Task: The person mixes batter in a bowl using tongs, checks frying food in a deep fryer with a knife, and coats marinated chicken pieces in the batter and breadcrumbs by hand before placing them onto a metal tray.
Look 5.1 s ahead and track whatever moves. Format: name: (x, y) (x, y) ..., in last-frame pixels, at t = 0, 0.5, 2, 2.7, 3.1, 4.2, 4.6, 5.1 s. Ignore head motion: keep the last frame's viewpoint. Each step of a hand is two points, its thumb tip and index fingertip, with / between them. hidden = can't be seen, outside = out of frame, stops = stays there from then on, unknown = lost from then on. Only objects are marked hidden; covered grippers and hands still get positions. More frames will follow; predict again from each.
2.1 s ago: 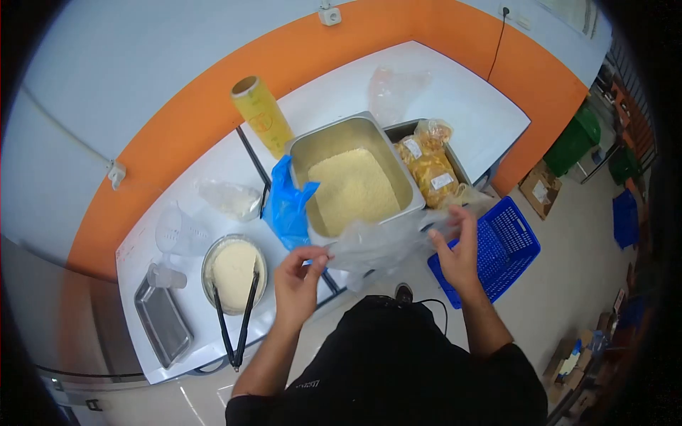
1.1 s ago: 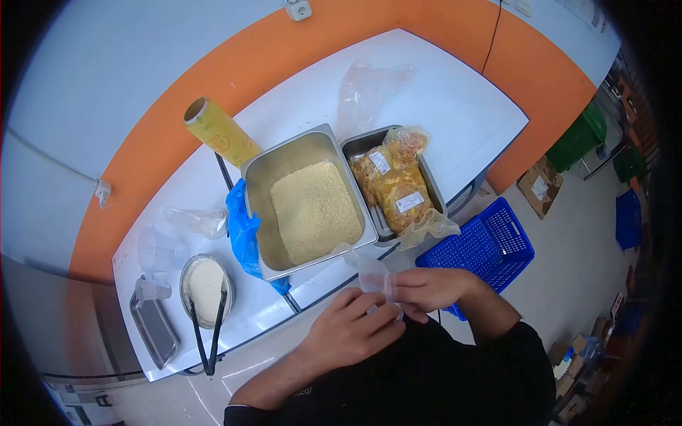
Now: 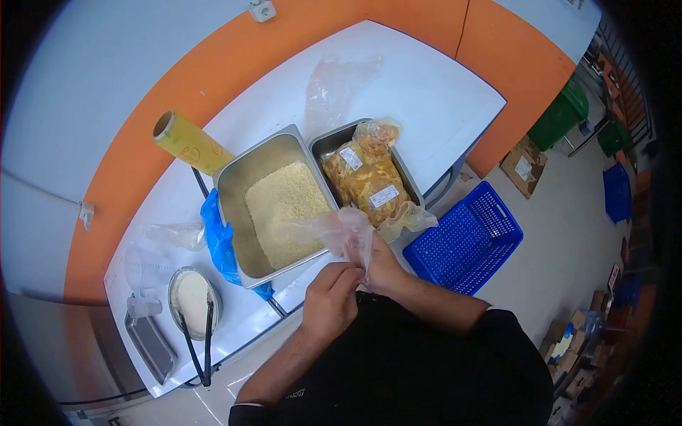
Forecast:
left hand: (356, 284)/(362, 273) (374, 278)/(377, 273) (318, 342)/(314, 338) (379, 245)/(386, 251) (403, 242)/(406, 249) (388, 241)/(390, 245) (373, 222)/(382, 221) (367, 221)/(375, 214)
right hand: (350, 233)/(337, 218) (387, 190)/(372, 189) (398, 233)/(396, 232) (382, 219)/(391, 217) (401, 229)/(387, 206) (378, 216)/(382, 211) (389, 204)/(384, 204) (397, 203)/(380, 195)

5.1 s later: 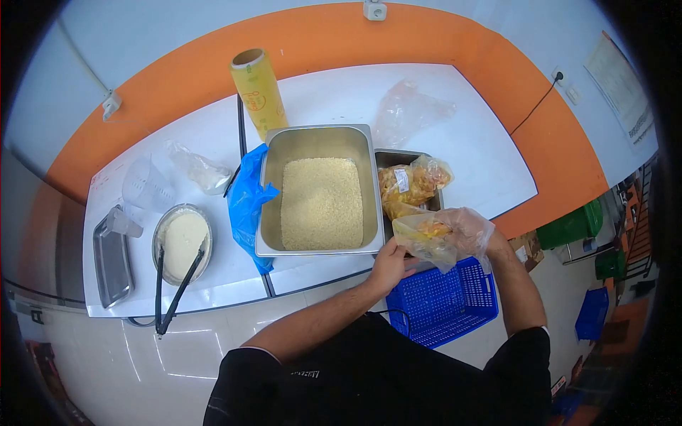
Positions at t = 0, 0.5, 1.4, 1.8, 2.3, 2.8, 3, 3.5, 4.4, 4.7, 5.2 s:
clear bag of marinated chicken: (416, 229) (414, 232) (416, 242) stops
marinated chicken piece: (434, 229) (462, 200) (340, 243) (169, 239) (144, 237) (138, 236) (154, 234) (124, 248) (152, 256) (143, 252) (147, 257)
left hand: (404, 242)/(410, 238) (402, 267)/(406, 265) (274, 371)/(274, 372) (242, 367)/(244, 369) (202, 367)/(205, 369) (186, 348)/(190, 349) (165, 336)/(169, 335) (128, 303)/(124, 298) (125, 288)/(123, 282) (119, 289)/(116, 283) (132, 293)/(125, 284)
right hand: (442, 237)/(430, 224) (461, 205)/(448, 199) (324, 263)/(338, 240) (156, 223)/(171, 236) (138, 211)/(142, 233) (133, 220)/(137, 226) (150, 219)/(152, 229) (123, 236)/(127, 241) (150, 237)/(146, 250) (142, 259)/(144, 242) (147, 263)/(143, 244)

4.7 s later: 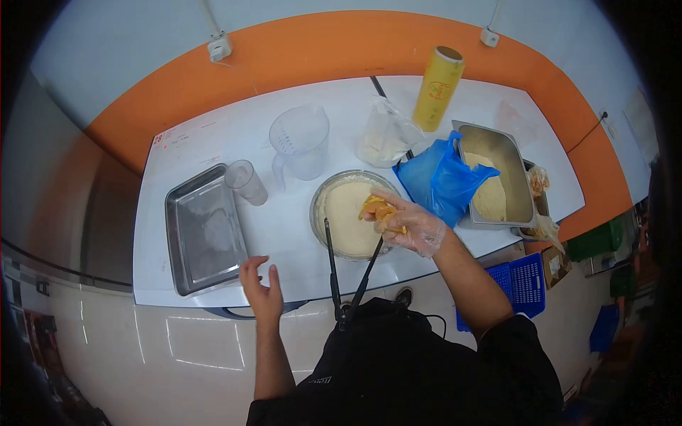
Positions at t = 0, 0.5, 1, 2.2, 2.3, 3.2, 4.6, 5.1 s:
marinated chicken piece: (379, 212) (386, 218) (378, 222) (374, 207) (378, 207) (370, 210) (366, 213) (364, 211)
shallow metal tray: (206, 230) (207, 230) (224, 256) stops
left hand: (273, 269)/(266, 261) (257, 276)/(245, 264) (281, 294)/(269, 280) (372, 219)/(369, 206) (375, 221)/(371, 208) (380, 217)/(375, 205) (364, 219)/(358, 217) (362, 217)/(357, 216)
right hand: (390, 219)/(371, 201) (395, 224)/(376, 202) (386, 213)/(370, 217) (377, 219)/(372, 210) (380, 221)/(376, 210) (388, 211)/(384, 203) (370, 218)/(364, 205) (371, 215)/(368, 212)

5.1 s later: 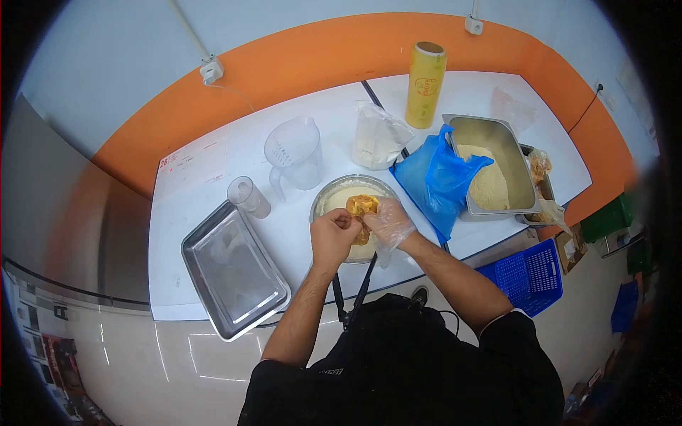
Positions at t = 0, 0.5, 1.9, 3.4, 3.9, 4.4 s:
black tongs: (352, 280) (352, 280) (352, 277) (374, 182) (386, 196) (386, 215)
left hand: (355, 220)/(351, 219) (355, 210)/(354, 211) (274, 256)/(261, 244) (312, 336)/(309, 327) (315, 359)/(312, 351) (319, 366)/(315, 358)
right hand: (365, 217)/(363, 215) (362, 216)/(357, 213) (377, 267)/(361, 261) (396, 166)/(380, 146) (407, 175)/(384, 168) (407, 202)/(383, 196)

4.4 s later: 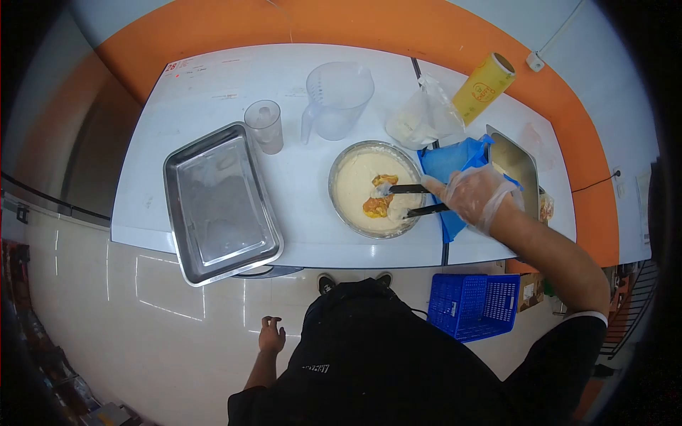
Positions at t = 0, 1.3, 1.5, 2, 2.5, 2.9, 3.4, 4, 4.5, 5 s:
marinated chicken piece: (379, 197) (370, 196) (379, 194) (378, 194) (375, 197) (379, 190) (395, 161) (396, 164) (392, 174) (398, 176)
black tongs: (426, 199) (430, 199) (444, 195) (434, 204) (419, 210) (431, 202) (458, 190) (452, 195) (444, 206) (449, 206)
right hand: (460, 196)/(436, 180) (464, 221)/(457, 197) (469, 219)/(465, 180) (466, 226)/(455, 189) (455, 216)/(435, 194) (468, 225)/(459, 199) (486, 223)/(479, 203) (478, 226)/(472, 208) (467, 234)/(462, 209) (480, 236)/(469, 219)

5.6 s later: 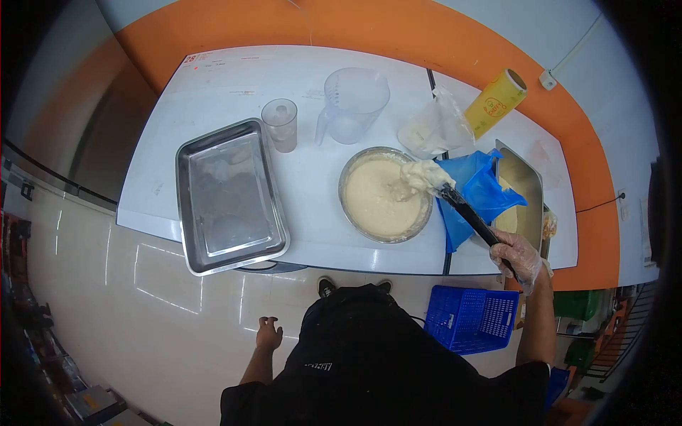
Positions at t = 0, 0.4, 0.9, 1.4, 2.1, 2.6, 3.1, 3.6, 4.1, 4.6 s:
marinated chicken piece: (421, 178) (427, 169) (425, 177) (430, 173) (432, 176) (450, 167) (587, 185) (531, 209) stops
black tongs: (469, 215) (474, 211) (470, 215) (468, 211) (464, 217) (480, 215) (586, 227) (546, 220) (561, 213) (566, 211)
left hand: (280, 329)/(274, 319) (279, 331)/(273, 321) (278, 330)/(273, 320) (277, 332)/(272, 323) (277, 326)/(272, 318) (282, 323)/(276, 315) (312, 327)/(306, 319) (383, 334)/(374, 328) (386, 343)/(378, 338) (386, 334)/(378, 328)
right hand: (496, 247)/(485, 229) (501, 246)/(490, 227) (494, 248)/(488, 231) (489, 249)/(483, 230) (483, 253)/(476, 238) (500, 254)/(489, 236) (595, 264)/(585, 250) (558, 238)/(552, 223) (573, 236)/(574, 211) (580, 232)/(578, 204)

